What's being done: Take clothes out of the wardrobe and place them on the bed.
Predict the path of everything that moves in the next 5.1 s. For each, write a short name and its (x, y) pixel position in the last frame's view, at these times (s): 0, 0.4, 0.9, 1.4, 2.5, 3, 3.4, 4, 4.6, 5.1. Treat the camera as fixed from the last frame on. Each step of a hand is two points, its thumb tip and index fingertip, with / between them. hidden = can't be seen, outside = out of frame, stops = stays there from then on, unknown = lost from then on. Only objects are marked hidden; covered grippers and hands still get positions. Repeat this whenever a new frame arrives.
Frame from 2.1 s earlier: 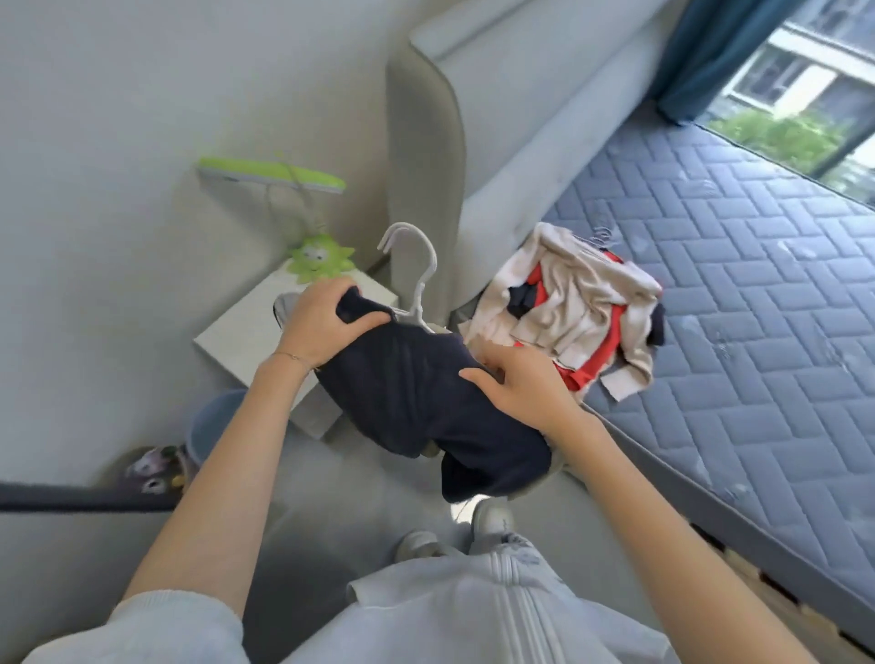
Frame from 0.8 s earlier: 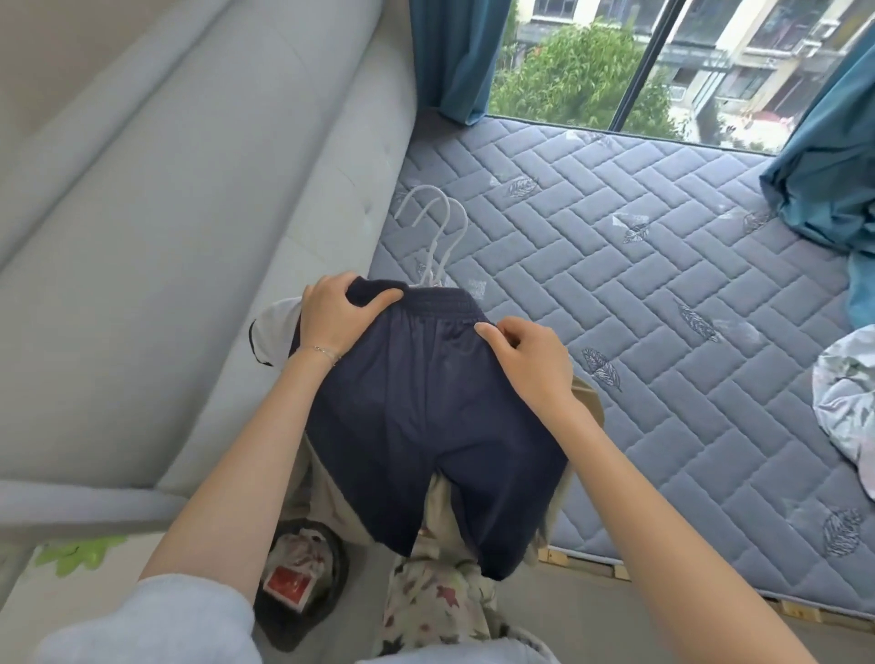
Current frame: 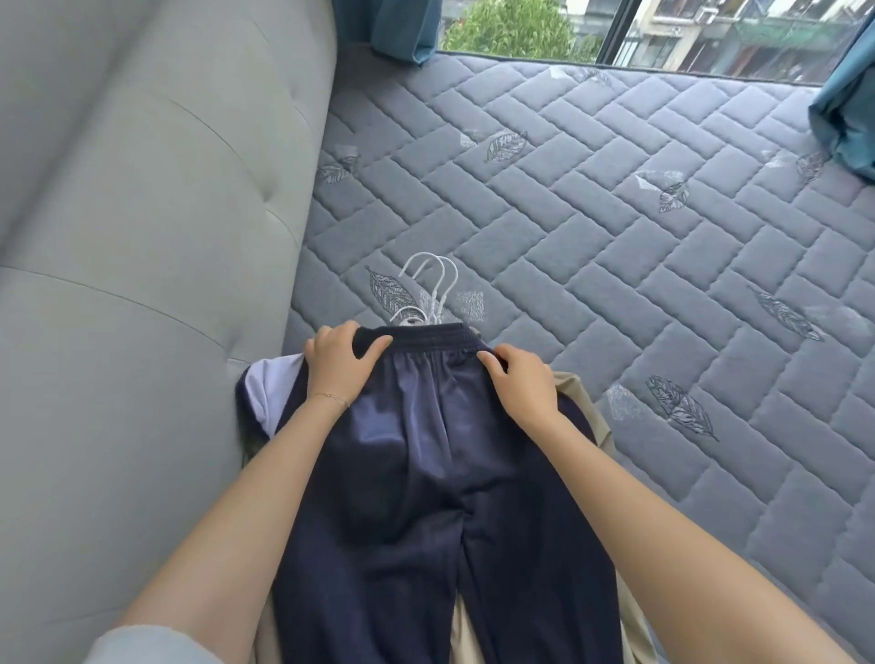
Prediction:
navy trousers and beige garment on hangers: (440, 486) (444, 496) (421, 515) stops
left hand: (385, 338)/(359, 352) (381, 356)/(368, 340) (358, 536)/(319, 462) unknown
right hand: (485, 350)/(501, 375) (477, 373)/(483, 355) (511, 489)/(519, 407) unknown

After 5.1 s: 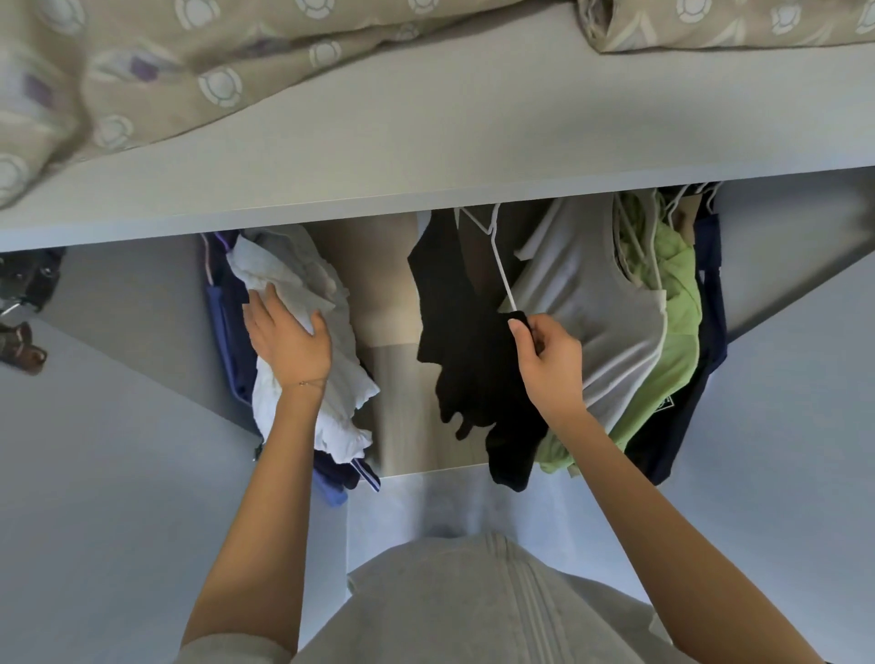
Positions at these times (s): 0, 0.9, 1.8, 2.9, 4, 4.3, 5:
black top on hanger: (476, 356) (464, 384) (512, 396) outside outside hidden hidden
white ruffled skirt on hanger: (314, 349) (357, 360) (464, 387) outside outside outside hidden
left hand: (315, 313)/(273, 295) (326, 277)/(316, 277) (483, 336)/(480, 343) (702, 609)/(699, 605) outside unknown
right hand: (515, 322)/(515, 340) (483, 343)/(491, 364) (502, 340)/(503, 352) outside unknown

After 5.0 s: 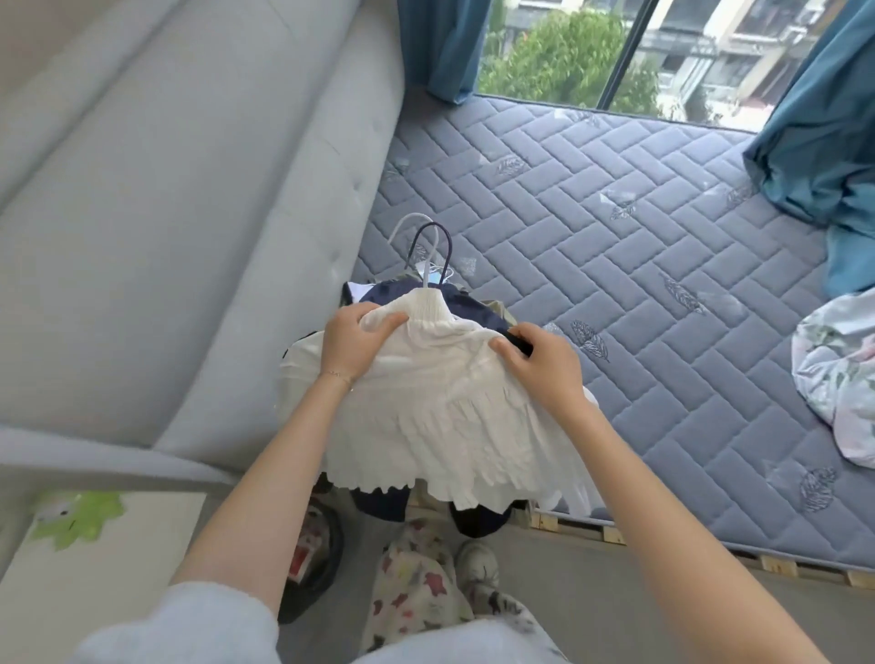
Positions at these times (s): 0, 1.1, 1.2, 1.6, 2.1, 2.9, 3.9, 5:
white ruffled skirt on hanger: (437, 411) (413, 366) stops
left hand: (406, 316)/(384, 332) (402, 274)/(398, 266) (394, 270)/(391, 258) (350, 316)/(345, 296) (228, 568)/(187, 539) unknown
right hand: (496, 337)/(506, 345) (448, 301)/(457, 290) (442, 300)/(451, 285) (415, 321)/(426, 294) (300, 520)/(283, 470) unknown

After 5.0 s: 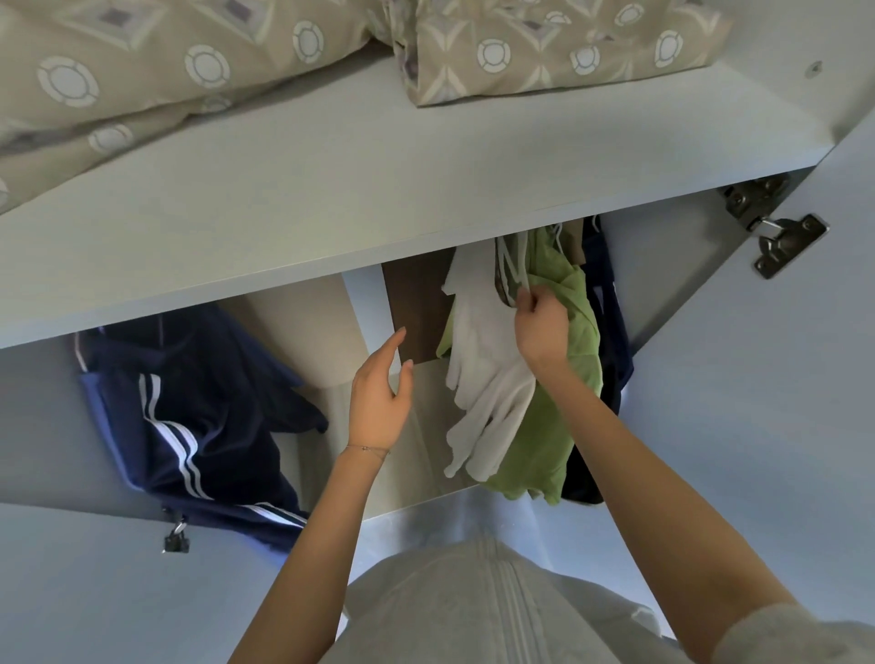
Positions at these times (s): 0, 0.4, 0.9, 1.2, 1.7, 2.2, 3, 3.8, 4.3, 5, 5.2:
off-white shirt on hanger: (488, 356) (471, 384) (390, 394) (354, 404) (357, 419) (386, 409) (407, 300) (572, 412) outside outside outside
navy side-striped trousers on hanger: (205, 404) (205, 404) (205, 404) (205, 404) (218, 430) (261, 406) (412, 450) outside outside outside hidden
left hand: (409, 359)/(403, 328) (342, 366)/(334, 337) (187, 392)/(160, 368) (154, 389)/(111, 370) (147, 334)/(127, 336) (189, 314)/(179, 302) (396, 371)/(382, 390) (596, 548)/(599, 493) outside unknown
right hand: (528, 294)/(524, 313) (481, 341)/(486, 367) (403, 366)/(413, 393) (372, 370)/(384, 396) (358, 375)/(371, 400) (380, 365)/(390, 393) (414, 386)/(422, 404) outside outside unknown

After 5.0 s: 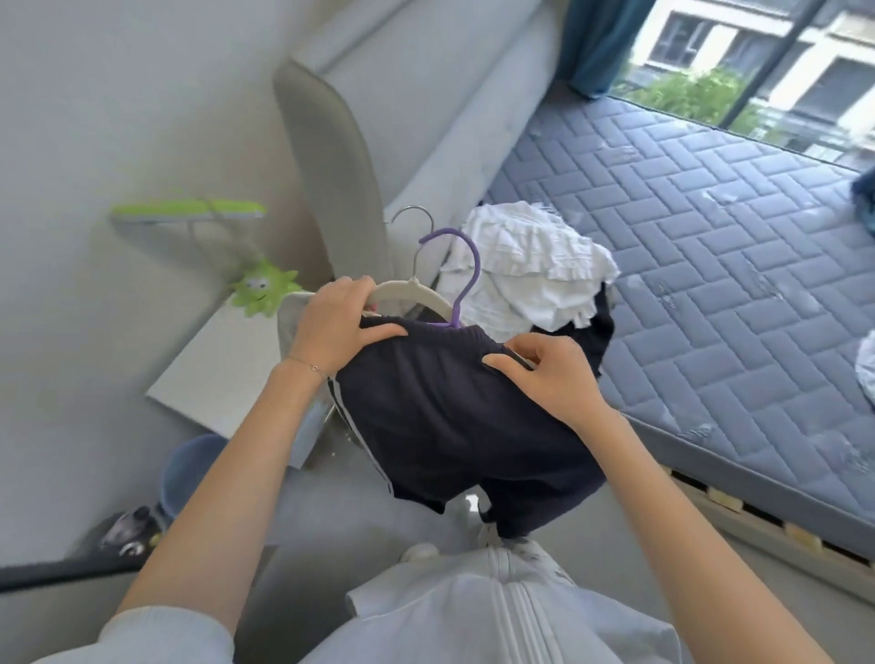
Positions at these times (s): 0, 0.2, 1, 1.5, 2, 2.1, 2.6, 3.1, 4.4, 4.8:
off-white shirt on hanger: (294, 318) (362, 278) (573, 320) (552, 301) (545, 346) (544, 352) (542, 356) (542, 356) hidden hidden
navy side-striped trousers on hanger: (458, 418) (514, 375) (570, 228) (545, 210) (535, 271) (534, 280) (531, 285) (531, 285) hidden hidden
left hand: (407, 327)/(365, 313) (491, 280)/(450, 266) (555, 144)/(530, 134) (545, 128)/(526, 124) (544, 189)/(528, 183) (542, 196)/(527, 190) (532, 189)/(527, 177) (495, 187)/(480, 175) outside outside
right hand: (487, 353)/(500, 371) (568, 302)/(588, 331) (626, 145)/(643, 178) (596, 123)/(602, 143) (574, 202)/(576, 207) (572, 208)/(577, 211) (569, 198)/(579, 191) (536, 191)/(537, 172) outside outside

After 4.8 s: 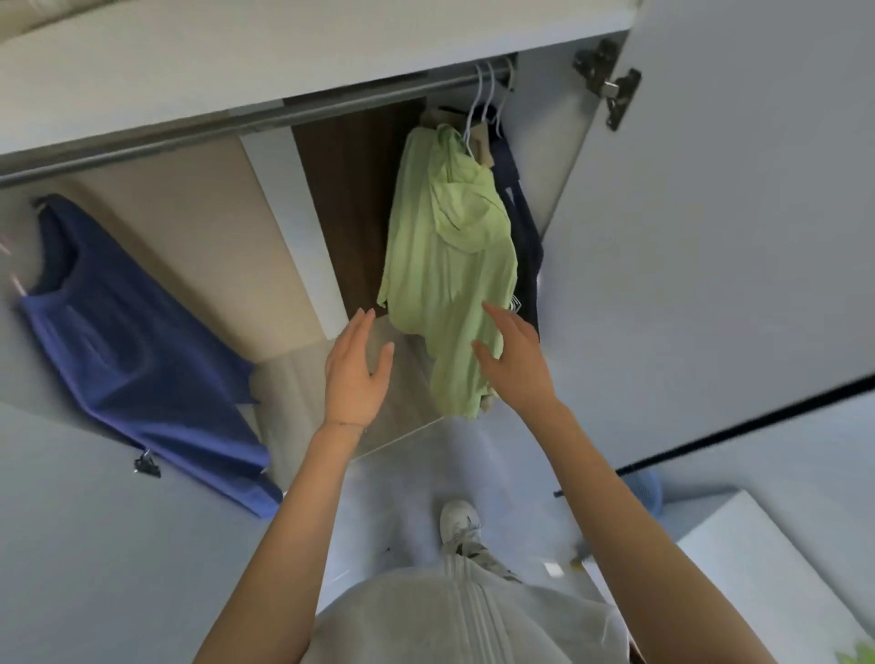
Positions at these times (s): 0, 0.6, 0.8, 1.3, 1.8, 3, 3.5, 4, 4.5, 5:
light green hoodie on hanger: (451, 260) (451, 260) (443, 263) (440, 258) (429, 299) (391, 346) (398, 339) (408, 334) (413, 359) (466, 434)
black and tan jacket on hanger: (524, 281) (524, 281) (524, 281) (524, 281) (524, 281) (467, 270) (463, 282) (453, 299) (466, 399) (507, 534)
left hand: (386, 343)/(370, 312) (381, 278)/(359, 256) (379, 276)/(358, 254) (366, 268)/(348, 246) (410, 212)/(407, 223) (370, 259)/(358, 274) (369, 256)/(360, 276) (379, 234)/(366, 253) (422, 259)/(412, 284) (484, 326)/(491, 341)
right hand: (478, 343)/(486, 303) (477, 246)/(488, 210) (472, 231)/(479, 217) (465, 187)/(471, 199) (434, 242)/(449, 262) (478, 185)/(485, 197) (469, 185)/(469, 204) (433, 223)/(447, 244) (422, 285)/(447, 316) (506, 396)/(524, 424)

